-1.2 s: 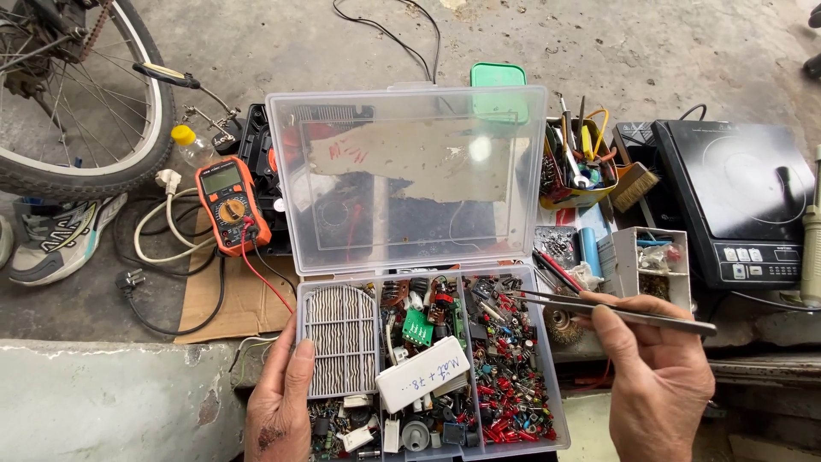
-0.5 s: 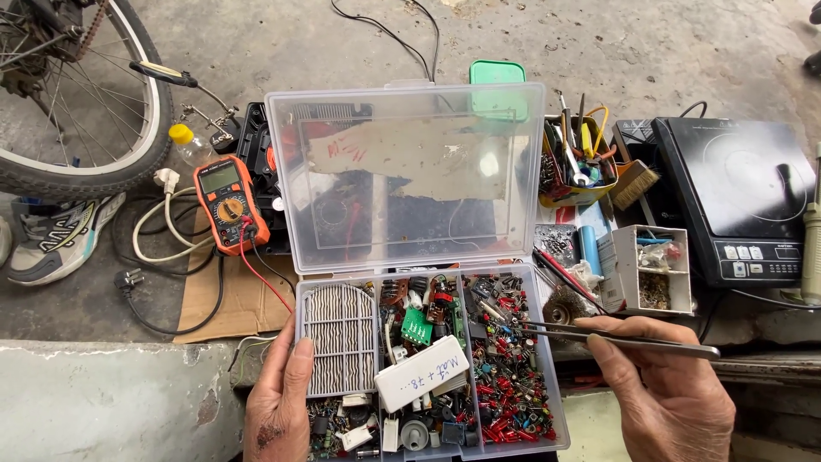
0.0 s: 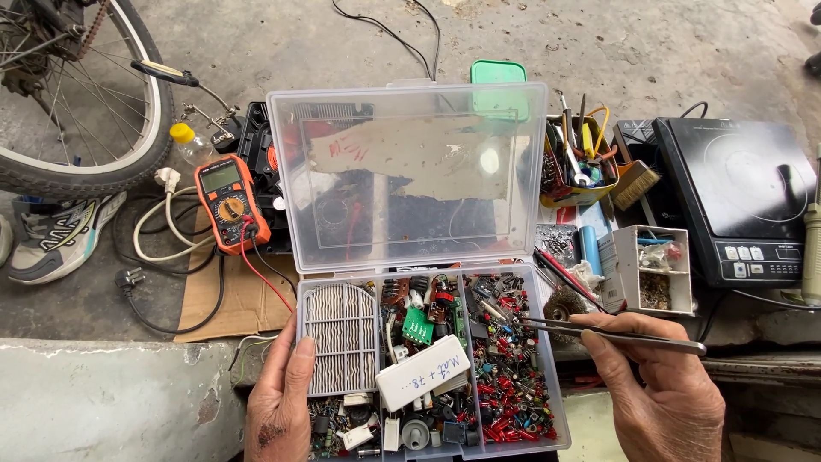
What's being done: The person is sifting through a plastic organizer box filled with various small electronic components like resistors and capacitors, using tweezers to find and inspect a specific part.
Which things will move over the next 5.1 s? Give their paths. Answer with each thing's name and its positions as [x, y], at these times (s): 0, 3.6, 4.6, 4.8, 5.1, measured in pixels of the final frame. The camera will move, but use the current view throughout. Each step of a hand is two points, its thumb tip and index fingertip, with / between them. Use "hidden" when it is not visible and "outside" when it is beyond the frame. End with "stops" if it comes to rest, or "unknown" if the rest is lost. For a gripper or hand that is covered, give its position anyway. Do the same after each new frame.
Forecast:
metal tweezers: [613, 335] hidden [590, 319] [617, 347] [615, 361]
right hand: [590, 351]/[614, 324] [799, 461]/outside [568, 333]/[590, 310] [596, 356]/[621, 334] [595, 369]/[614, 353]

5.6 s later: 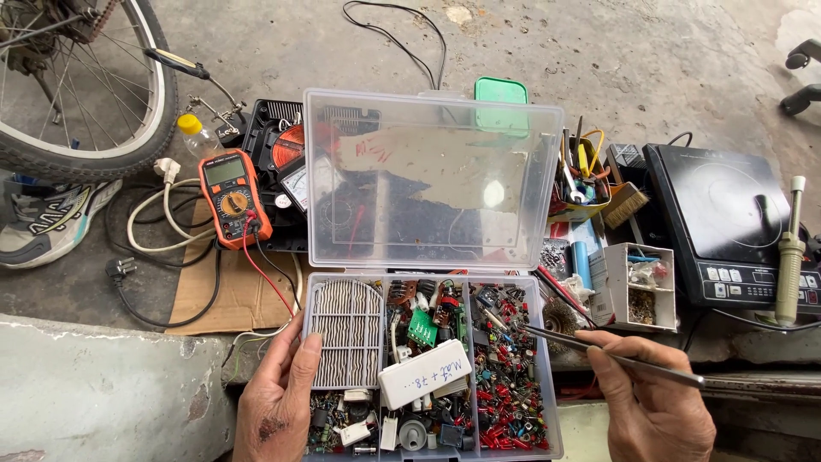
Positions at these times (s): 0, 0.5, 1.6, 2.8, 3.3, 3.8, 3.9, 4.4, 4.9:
clear plastic organizer box: [425, 281] [427, 283] [427, 283] [427, 283] [427, 283] [389, 279] [385, 280] [430, 274] [426, 279]
metal tweezers: [613, 354] [593, 342] [597, 345] [636, 371] [649, 365] [569, 260] [565, 258] [654, 268] [636, 378]
tiny electronic component: hidden [514, 325] [531, 326] [526, 328] [540, 319] hidden hidden hidden hidden
left hand: [313, 350]/[308, 317] [456, 367]/[455, 318] [534, 341]/[527, 326] [525, 342]/[521, 328] [531, 339]/[525, 310] [363, 335]/[341, 287] [358, 340]/[337, 292] [426, 355]/[413, 308] [345, 369]/[309, 316]
right hand: [597, 362]/[617, 347] [617, 343]/[610, 336] [622, 353]/[606, 342] [637, 379]/[655, 370] [651, 366]/[666, 361] [561, 262]/[565, 259] [559, 258]/[563, 256] [643, 267]/[653, 261] [621, 377]/[644, 367]

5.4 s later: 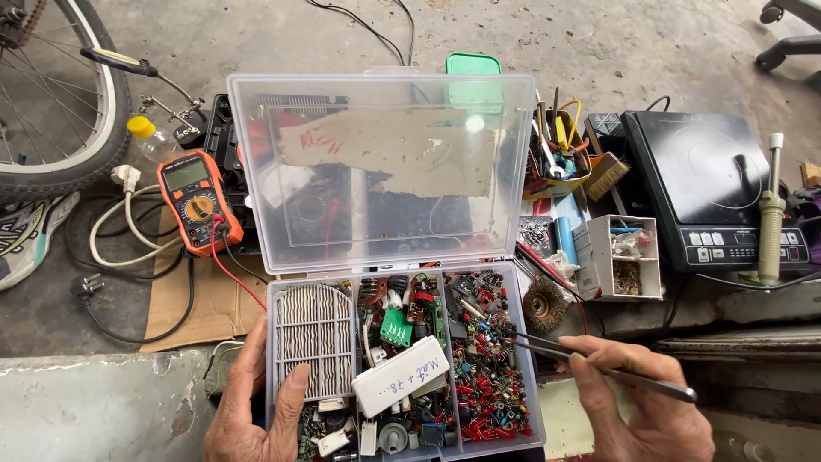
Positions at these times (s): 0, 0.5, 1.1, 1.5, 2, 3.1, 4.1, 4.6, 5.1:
metal tweezers: [600, 364] [583, 340] [578, 330] [604, 319] [615, 343] [587, 336] [596, 336] [601, 337] [580, 324]
right hand: [579, 372]/[602, 357] [558, 352]/[584, 334] [554, 339]/[581, 323] [582, 328]/[603, 307] [598, 352]/[620, 334] [565, 346]/[585, 331] [570, 352]/[590, 331] [583, 349]/[604, 330] [562, 335]/[580, 312]

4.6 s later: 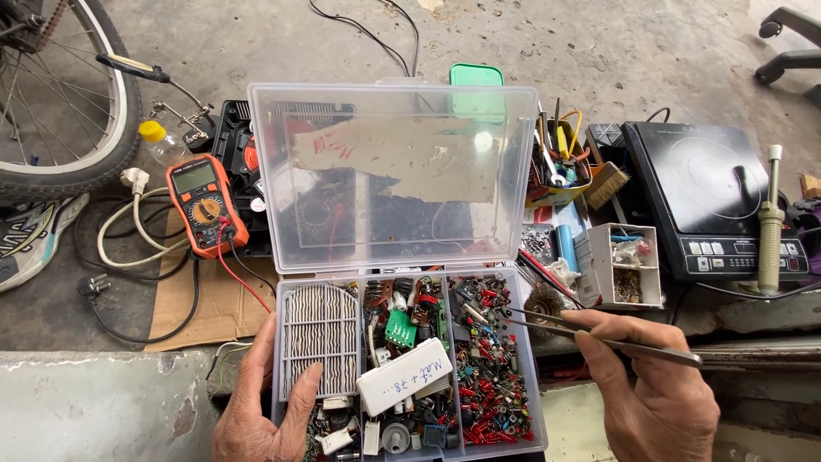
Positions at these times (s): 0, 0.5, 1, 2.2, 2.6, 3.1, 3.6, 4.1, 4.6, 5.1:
metal tweezers: [603, 338] [582, 325] [602, 320] [565, 315] [597, 329] [620, 360] [627, 314] [543, 251] [553, 247] [546, 258]
tiny electronic component: hidden hidden [512, 313] [512, 292] [499, 302] [509, 309] hidden hidden hidden hidden
left hand: [317, 384]/[271, 327] [316, 384]/[271, 326] [312, 387]/[270, 327] [305, 383]/[263, 326] [447, 373]/[442, 312] [510, 334]/[512, 286] [503, 317]/[511, 297] [501, 313]/[509, 295] [489, 310]/[503, 275] [382, 313]/[374, 278]
right hand: [585, 349]/[606, 331] [564, 336]/[582, 313] [619, 326]/[621, 315] [587, 321]/[578, 318] [613, 334]/[623, 328] [628, 368]/[656, 358] [610, 310]/[622, 307] [540, 253]/[546, 250] [552, 252]/[557, 248] [550, 264]/[551, 257]

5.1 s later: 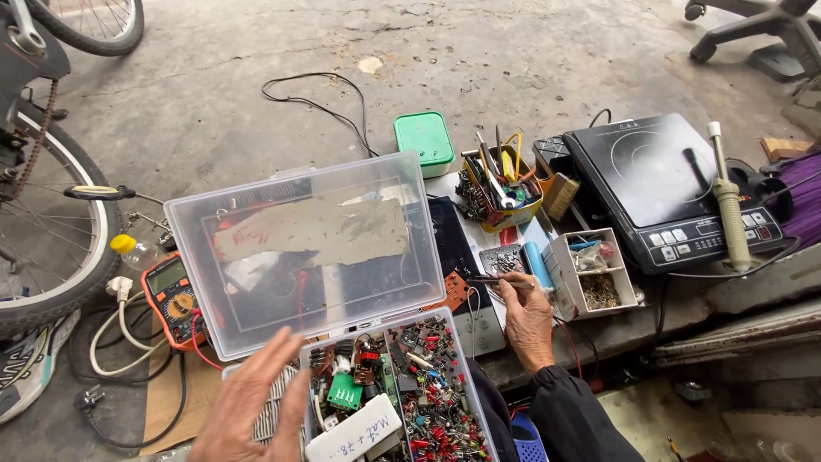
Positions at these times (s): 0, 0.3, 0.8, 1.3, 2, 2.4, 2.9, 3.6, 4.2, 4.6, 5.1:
metal tweezers: [498, 281] [495, 280] [537, 287] [584, 373] [548, 356] [517, 344] [510, 355] [520, 370] [515, 367] [554, 389] [533, 381]
left hand: [307, 384]/[299, 348] [257, 402]/[239, 365] [240, 437]/[207, 399] [246, 449]/[210, 414] [250, 453]/[236, 416] stops
right hand: [502, 286]/[502, 279] [497, 286]/[497, 277] [548, 285]/[543, 282] [582, 372]/[592, 359] [533, 361]/[547, 343] [506, 352]/[521, 331] [499, 366]/[511, 343] [508, 376]/[521, 353] [506, 377]/[519, 356] [545, 394]/[558, 376] [525, 388]/[538, 368]

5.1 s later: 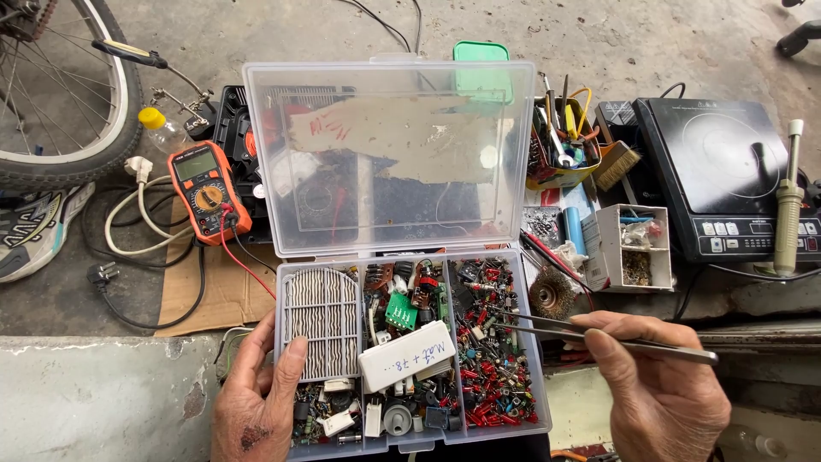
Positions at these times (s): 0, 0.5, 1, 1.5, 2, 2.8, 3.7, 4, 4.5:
metal tweezers: [607, 339] [574, 326] [579, 333] [577, 331] [614, 343] [632, 351] [611, 360] [593, 342] [611, 348]
left hand: [298, 354]/[279, 316] [300, 355]/[281, 319] [300, 353]/[281, 318] [301, 355]/[281, 319] [299, 351]/[281, 316] [298, 351]/[280, 316] [298, 351]/[278, 316] [297, 351]/[276, 315] [462, 370]/[462, 318]
right hand: [596, 345]/[616, 328] [559, 335]/[574, 316] [562, 343]/[582, 323] [564, 339]/[582, 319] [603, 344]/[624, 330] [624, 354]/[649, 340] [572, 368]/[594, 346] [573, 350]/[588, 331] [607, 349]/[622, 338]

